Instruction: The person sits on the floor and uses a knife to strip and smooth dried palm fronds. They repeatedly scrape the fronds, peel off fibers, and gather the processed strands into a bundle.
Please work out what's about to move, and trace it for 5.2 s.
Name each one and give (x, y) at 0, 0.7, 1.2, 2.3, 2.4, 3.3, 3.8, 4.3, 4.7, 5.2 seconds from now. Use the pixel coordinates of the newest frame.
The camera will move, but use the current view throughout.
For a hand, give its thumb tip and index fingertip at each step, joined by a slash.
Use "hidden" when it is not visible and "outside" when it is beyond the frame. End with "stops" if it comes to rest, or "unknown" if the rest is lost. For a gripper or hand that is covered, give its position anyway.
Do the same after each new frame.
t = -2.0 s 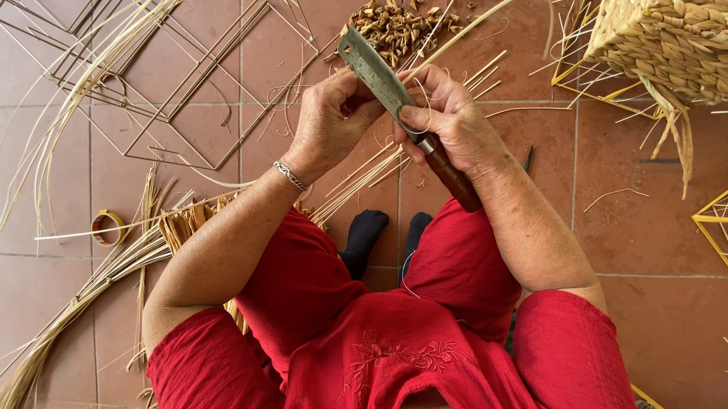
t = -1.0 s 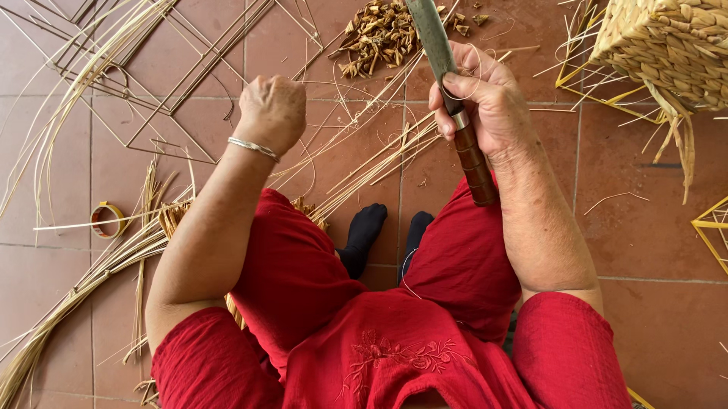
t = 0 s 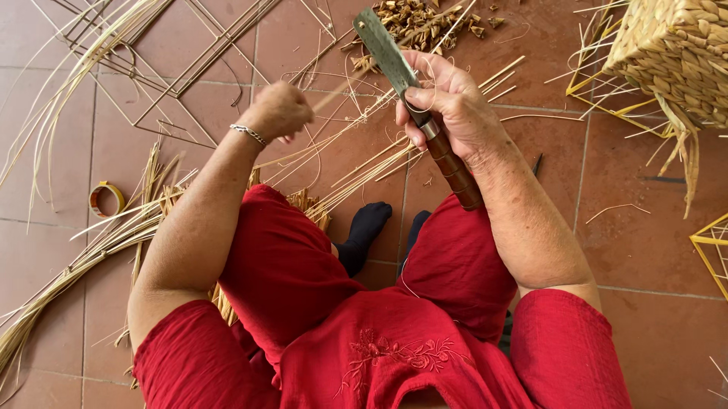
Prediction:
knife with wooden handle: (420, 112) (400, 124) (442, 105) (507, 86) (516, 88) (439, 111) (495, 97) (533, 92) (564, 89) (612, 99)
long thin palm strip: (307, 114) (357, 108) (371, 114) (334, 134) (328, 132) (391, 99) (365, 120) (323, 123) (297, 122) (273, 114)
left hand: (311, 106)/(312, 115) (374, 98)/(378, 99) (373, 115)/(375, 122) (325, 137)/(327, 143) (318, 139)/(320, 145) (396, 105)/(388, 100) (358, 128)/(353, 132) (312, 132)/(311, 135) (283, 132)/(283, 135) (271, 120)/(269, 125)
right hand: (411, 91)/(398, 54) (390, 103)/(390, 88) (437, 77)/(438, 67) (510, 61)/(512, 54) (519, 60)/(523, 55) (432, 87)/(438, 76) (500, 71)/(504, 64) (541, 63)/(544, 61) (575, 56)/(581, 52) (641, 56)/(635, 62)

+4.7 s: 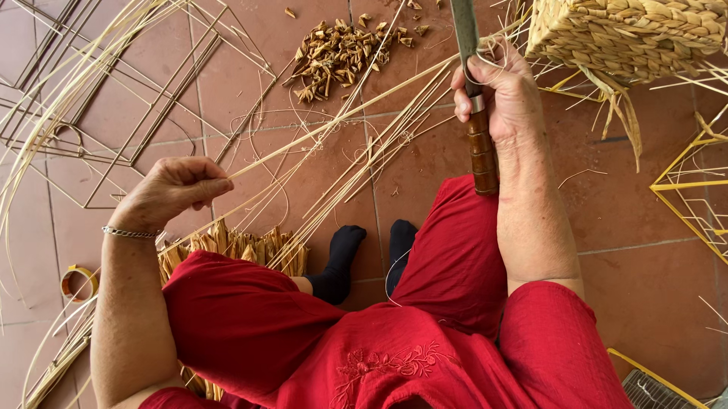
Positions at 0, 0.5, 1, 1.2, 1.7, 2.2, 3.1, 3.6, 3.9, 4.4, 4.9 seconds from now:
knife with wooden handle: (473, 86) (524, 83) (388, 131) (361, 143) (492, 47) (370, 119) (363, 134) (356, 143) (375, 126) (389, 105) (404, 88)
long thin palm strip: (233, 176) (213, 171) (294, 125) (318, 124) (233, 177) (284, 121) (315, 131) (316, 135) (313, 141) (290, 157) (266, 155)
left hand: (227, 186)/(229, 189) (212, 178)/(212, 182) (296, 128)/(296, 124) (323, 125)/(320, 118) (231, 187)/(236, 187) (283, 127)/(284, 117) (312, 136)/(316, 130) (315, 141)/(316, 137) (310, 151)/(313, 146) (287, 166)/(290, 159) (264, 165)/(265, 159)
right hand: (474, 56)/(478, 51) (536, 40)/(533, 46) (378, 110)/(368, 98) (346, 124)/(340, 112) outside/(504, 6) (357, 96)/(340, 80) (345, 110)/(342, 94) (334, 123)/(333, 114) (358, 103)/(360, 94) (376, 80)/(379, 71) (388, 59)/(390, 48)

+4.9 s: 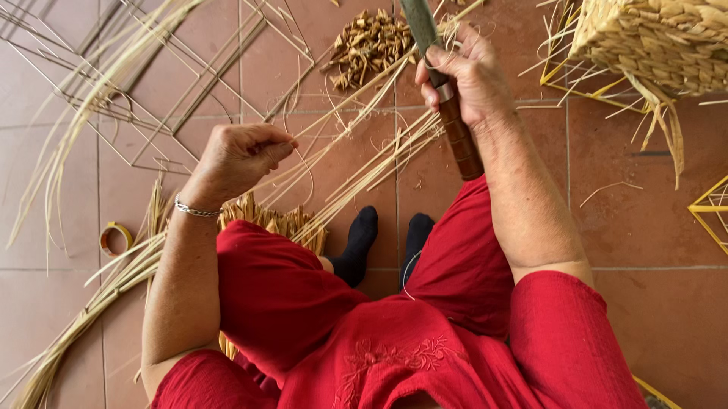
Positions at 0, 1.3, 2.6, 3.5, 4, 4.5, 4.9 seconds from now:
knife with wooden handle: (442, 82) (447, 77) (444, 84) (515, 64) (466, 79) (465, 86) (401, 120)
long thin palm strip: (297, 137) (303, 140) (314, 136) (227, 133) (178, 13) (286, 38) (355, 97)
left hand: (293, 148)/(295, 142) (299, 148)/(299, 149) (308, 144)/(306, 143) (210, 139)/(209, 139) outside outside/(285, 14) (345, 99)/(354, 92)
right hand: (430, 51)/(433, 39) (439, 47)/(441, 38) (437, 55)/(442, 48) (520, 22)/(523, 15) (468, 46)/(462, 57) (461, 65)/(451, 51) (397, 100)/(383, 76)

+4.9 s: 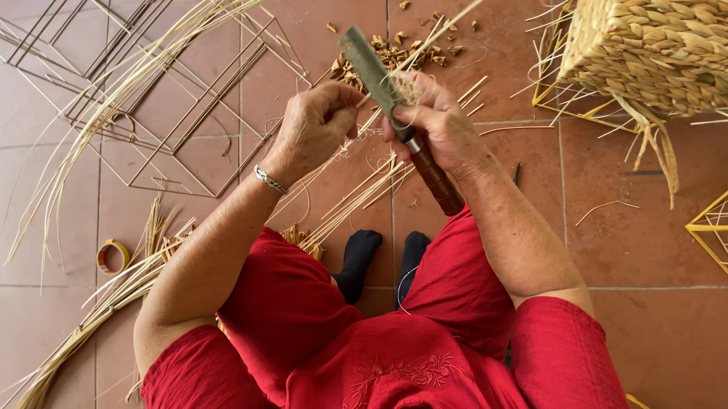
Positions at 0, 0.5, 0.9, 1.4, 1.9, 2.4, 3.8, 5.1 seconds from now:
knife with wooden handle: (403, 126) (394, 121) (417, 102) (433, 92) (460, 76) (410, 107) (525, 80) (466, 126)
long thin palm strip: (359, 105) (332, 127) (300, 148) (260, 173) (239, 177) (331, 134) (206, 176) hidden
left hand: (350, 107)/(359, 100) (329, 132)/(330, 134) (295, 154)/(296, 156) (249, 181)/(253, 182) (233, 191)/(237, 180) (326, 146)/(327, 147) (154, 196)/(166, 200) outside
right hand: (399, 107)/(386, 85) (388, 101)/(386, 84) (412, 81)/(410, 63) (432, 66)/(431, 49) (461, 49)/(460, 26) (409, 86)/(409, 71) (542, 42)/(534, 34) (451, 112)/(458, 69)

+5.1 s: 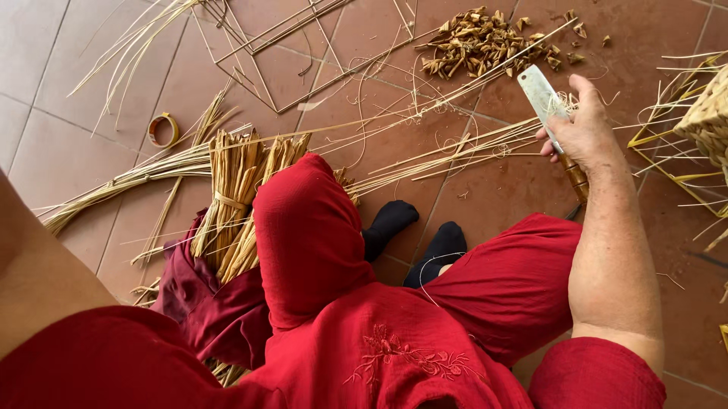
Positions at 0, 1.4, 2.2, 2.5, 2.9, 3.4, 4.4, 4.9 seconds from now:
knife with wooden handle: (561, 139) (574, 154) (530, 135) (475, 117) (466, 121) (455, 126) (490, 91) (463, 84)
long thin palm strip: hidden hidden (394, 65) (436, 72) (420, 88) (401, 107) (397, 90) (429, 64)
left hand: outside (301, 69)/(291, 68) (388, 73)/(396, 72) (430, 75)/(435, 74) unknown
right hand: (554, 118)/(580, 76) (562, 146)/(578, 105) (522, 111)/(519, 84) (470, 89)/(469, 58) unknown

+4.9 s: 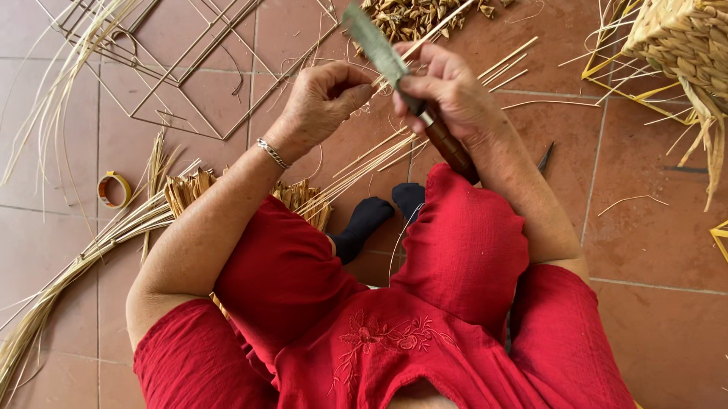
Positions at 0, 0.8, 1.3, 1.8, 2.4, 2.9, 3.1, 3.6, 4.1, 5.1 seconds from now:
knife with wooden handle: (414, 99) (428, 94) (419, 103) (462, 84) (421, 108) (499, 81) (526, 78) (611, 74) (471, 134) (479, 130)
long thin palm strip: (373, 85) (347, 105) (360, 105) (334, 124) (378, 95) (344, 120) (336, 126) (318, 132) (208, 178) (139, 95)
left hand: (370, 92)/(372, 87) (356, 111)/(349, 88) (357, 98)/(362, 111) (328, 126)/(331, 137) (377, 101)/(370, 98) (341, 126)/(337, 127) (332, 134)/(328, 134) (316, 136)/(314, 134) (322, 110)/(321, 111) (313, 96)/(295, 69)
right hand: (404, 80)/(391, 59) (421, 66)/(421, 54) (410, 78)/(410, 61) (460, 54)/(462, 33) (415, 87)/(415, 69) (503, 51)/(507, 33) (537, 44)/(542, 30) (644, 34)/(648, 22) (459, 123)/(440, 106) (472, 121)/(466, 102)

